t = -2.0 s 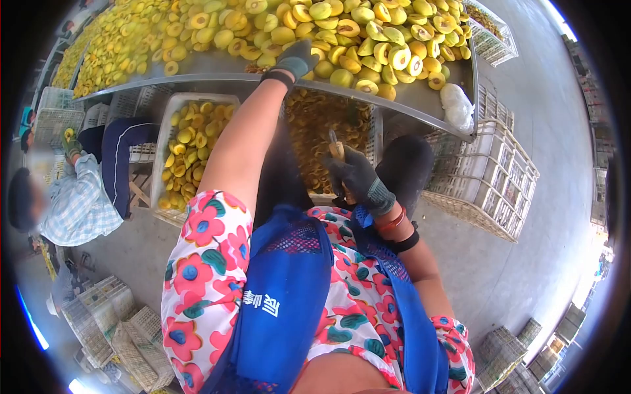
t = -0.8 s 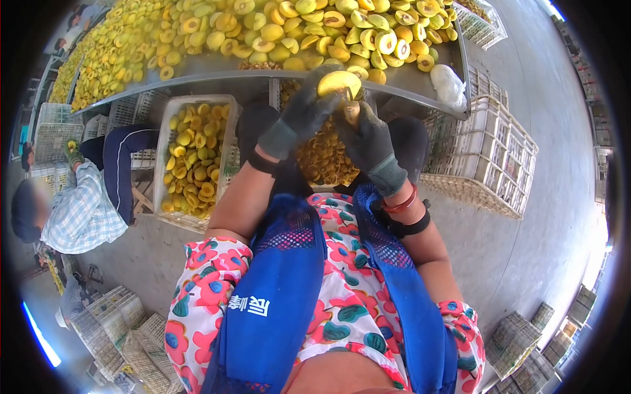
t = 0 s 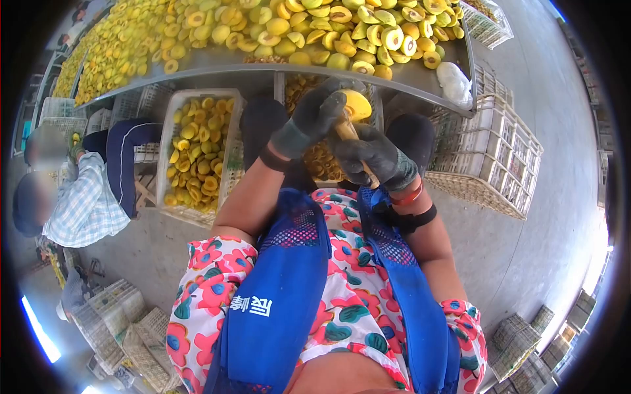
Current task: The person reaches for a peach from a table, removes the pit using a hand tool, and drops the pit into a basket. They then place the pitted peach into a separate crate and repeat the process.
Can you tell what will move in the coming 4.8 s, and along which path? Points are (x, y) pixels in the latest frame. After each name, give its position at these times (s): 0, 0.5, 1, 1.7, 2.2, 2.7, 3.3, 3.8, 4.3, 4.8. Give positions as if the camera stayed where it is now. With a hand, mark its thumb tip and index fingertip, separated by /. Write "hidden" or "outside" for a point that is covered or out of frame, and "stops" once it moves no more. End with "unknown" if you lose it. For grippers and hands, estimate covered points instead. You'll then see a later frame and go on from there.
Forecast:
wooden-handled pitting tool: (350, 136) (340, 127) (335, 127) (354, 120) (352, 123) (353, 113) (350, 110) (343, 114) (334, 116) (323, 138)
yellow peach half: (355, 104) (252, 81) hidden hidden hidden hidden hidden hidden hidden hidden
yellow peach half: hidden hidden hidden hidden hidden (296, 43) (335, 90) (329, 90) (332, 90) (339, 110)
left hand: (344, 99)/(354, 86) (239, 77)/(244, 71) (220, 81)/(213, 76) (304, 47)/(298, 40) (311, 62)/(299, 41) (297, 62)/(288, 34) (319, 88)/(325, 71) (317, 76)/(333, 69) (309, 72)/(330, 68) (333, 95)/(348, 97)
right hand: (340, 143)/(337, 149) (329, 135)/(328, 137) (327, 138)/(329, 139) (344, 131)/(345, 132) (342, 135)/(342, 134) (343, 126)/(345, 124) (336, 120)/(344, 111) (331, 127)/(331, 114) (323, 122)/(321, 118) (316, 155)/(315, 155)

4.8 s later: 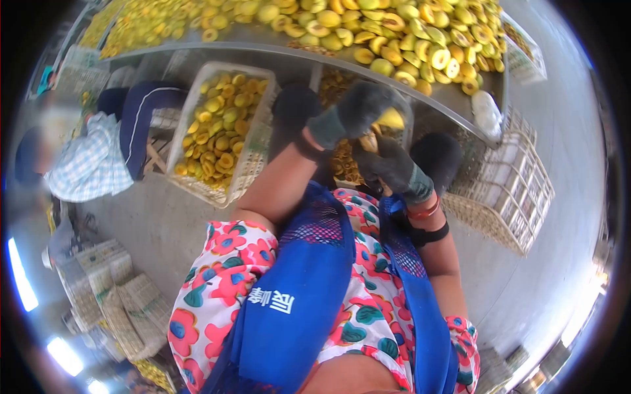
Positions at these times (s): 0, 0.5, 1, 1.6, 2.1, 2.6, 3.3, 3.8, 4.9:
wooden-handled pitting tool: (368, 141) (371, 138) (361, 135) (367, 125) (377, 105) (381, 110) (381, 115) (379, 113) (369, 124)
yellow peach half: (390, 118) (219, 70) hidden hidden hidden hidden hidden hidden hidden
yellow peach half: hidden hidden hidden (297, 27) (359, 78) (370, 82) (372, 85) (372, 88) (298, 73)
left hand: (390, 102)/(401, 107) (199, 56)/(214, 54) (275, 23)/(265, 25) (301, 31)/(293, 26) (356, 79)/(361, 64) (369, 84)/(370, 62) (375, 92)/(372, 65) (373, 98)/(371, 70) (298, 78)/(297, 71)
right hand: (358, 156)/(355, 156) (363, 153)/(362, 152) (354, 147)/(354, 149) (358, 135)/(361, 136) (360, 114)/(375, 107) (366, 118)/(375, 110) (368, 123)/(365, 110) (365, 122)/(365, 109) (359, 128)/(359, 134)

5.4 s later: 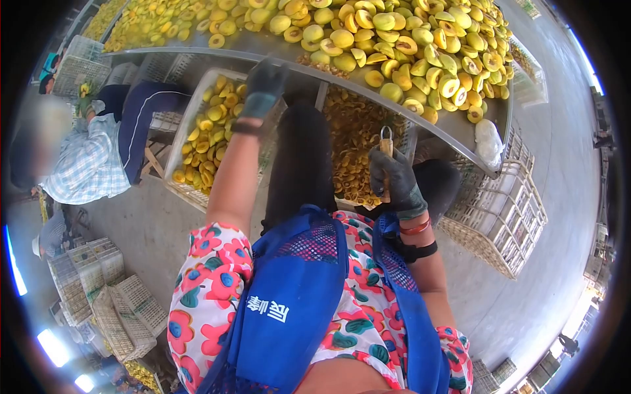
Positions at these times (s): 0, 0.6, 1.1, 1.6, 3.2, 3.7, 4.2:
wooden-handled pitting tool: (386, 152) (381, 147) (400, 139) (402, 153) (378, 161) (381, 151) (379, 151)
yellow peach half: hidden (341, 47) (382, 108) (395, 126) (375, 128) hidden hidden
left hand: (288, 65)/(276, 55) (346, 54)/(331, 38) (388, 117)/(388, 91) (400, 137)/(400, 106) (377, 129)/(382, 111) (189, 138)/(180, 137) (298, 56)/(290, 43)
right hand: (377, 153)/(373, 158) (371, 150)/(370, 156) (382, 149)/(391, 143) (386, 165)/(380, 156) (365, 169)/(360, 166) (369, 156)/(367, 159) (369, 156)/(368, 159)

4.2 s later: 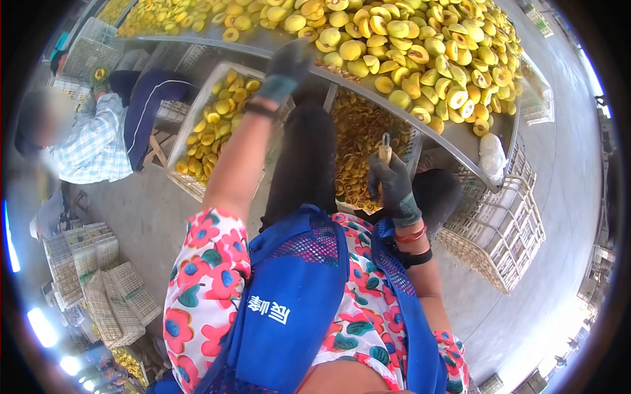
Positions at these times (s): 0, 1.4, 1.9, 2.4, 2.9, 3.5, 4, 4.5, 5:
wooden-handled pitting tool: (385, 156) (400, 164) (403, 161) (400, 159) (403, 171) (391, 178) (377, 174) (382, 163) (386, 161)
yellow peach half: hidden (394, 130) (401, 133) (404, 135) (402, 138) (392, 147) (375, 132) hidden hidden
left hand: (311, 56)/(304, 42) (398, 140)/(400, 111) (400, 147)/(402, 112) (401, 148)/(403, 115) (400, 148)/(404, 117) (391, 153)/(401, 130) (363, 127)/(377, 116) (215, 156)/(206, 150) (341, 60)/(332, 51)
right hand: (375, 159)/(373, 163) (384, 171)/(381, 164) (388, 166)/(382, 162) (385, 164)/(381, 161) (391, 178)/(385, 181) (382, 185)/(374, 188) (368, 182)/(362, 179) (370, 166)/(367, 169) (375, 163)/(375, 167)

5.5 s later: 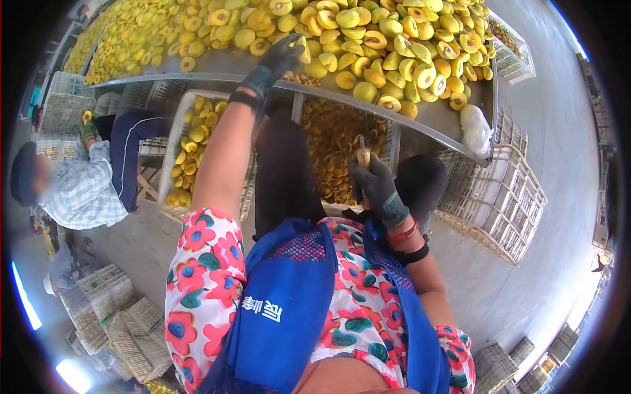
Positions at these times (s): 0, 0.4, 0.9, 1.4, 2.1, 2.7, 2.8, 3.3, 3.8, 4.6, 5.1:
wooden-handled pitting tool: (363, 159) (360, 156) (364, 161) (360, 161) (355, 180) (357, 163) (357, 162) (357, 163) (371, 163) (411, 143) (372, 164)
yellow peach half: (301, 49) (334, 98) (357, 135) (355, 136) (352, 138) hidden hidden hidden hidden hidden hidden
yellow peach half: hidden hidden hidden hidden hidden hidden hidden hidden hidden (367, 133) (353, 135)
left hand: (306, 50)/(304, 40) (322, 116)/(327, 79) (352, 139)/(354, 113) (354, 143)/(358, 116) (336, 130)/(349, 116) (182, 158)/(181, 152) (184, 176)/(179, 174) (274, 88)/(266, 75) (331, 67)/(333, 50) (365, 138)/(363, 117) (355, 141)/(348, 119)
right hand: (352, 165)/(354, 167) (345, 169)/(344, 162) (347, 170)/(345, 163) (346, 173)/(340, 166) (346, 191)/(342, 195) (344, 170)/(344, 167) (344, 170)/(344, 169) (346, 171)/(349, 172) (360, 173)/(367, 172) (388, 143)/(389, 136) (357, 173)/(355, 163)

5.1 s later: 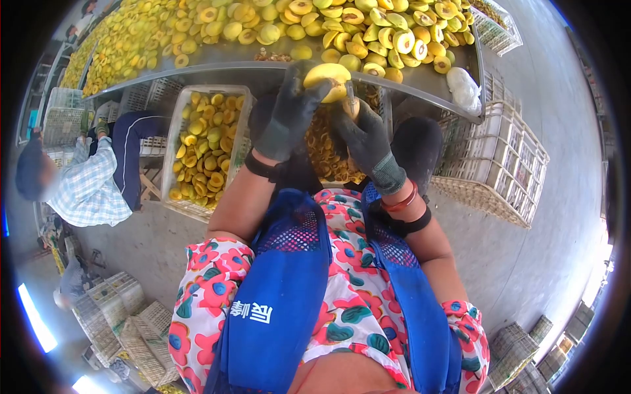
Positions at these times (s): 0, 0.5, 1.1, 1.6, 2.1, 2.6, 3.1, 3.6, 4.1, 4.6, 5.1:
wooden-handled pitting tool: (351, 106) (350, 112) (343, 121) (333, 129) (338, 124) (343, 121) (358, 98) (365, 94) (381, 94) (347, 104) (347, 107)
yellow peach half: (327, 80) (341, 86) (338, 94) (285, 80) hidden hidden hidden hidden hidden hidden hidden
yellow peach half: (301, 53) (301, 53) (301, 53) (301, 53) (301, 53) (307, 48) (317, 41) (334, 87) (345, 86) (325, 76) (335, 81)
left hand: (328, 83)/(321, 68) (341, 95)/(339, 71) (339, 101)/(344, 79) (272, 76)/(285, 68) (193, 158)/(183, 157) (310, 51)/(300, 42) (316, 47)/(321, 30) (338, 96)/(326, 68) (346, 94)/(334, 67) (323, 77)/(318, 59) (336, 90)/(333, 68)
right hand: (337, 116)/(334, 109) (336, 122)/(331, 120) (332, 133)/(329, 137) (326, 141)/(323, 142) (328, 132)/(328, 134) (334, 131)/(333, 132) (345, 101)/(341, 103) (341, 99)/(346, 93) (352, 101)/(364, 94) (333, 120)/(337, 105) (329, 119)/(338, 107)

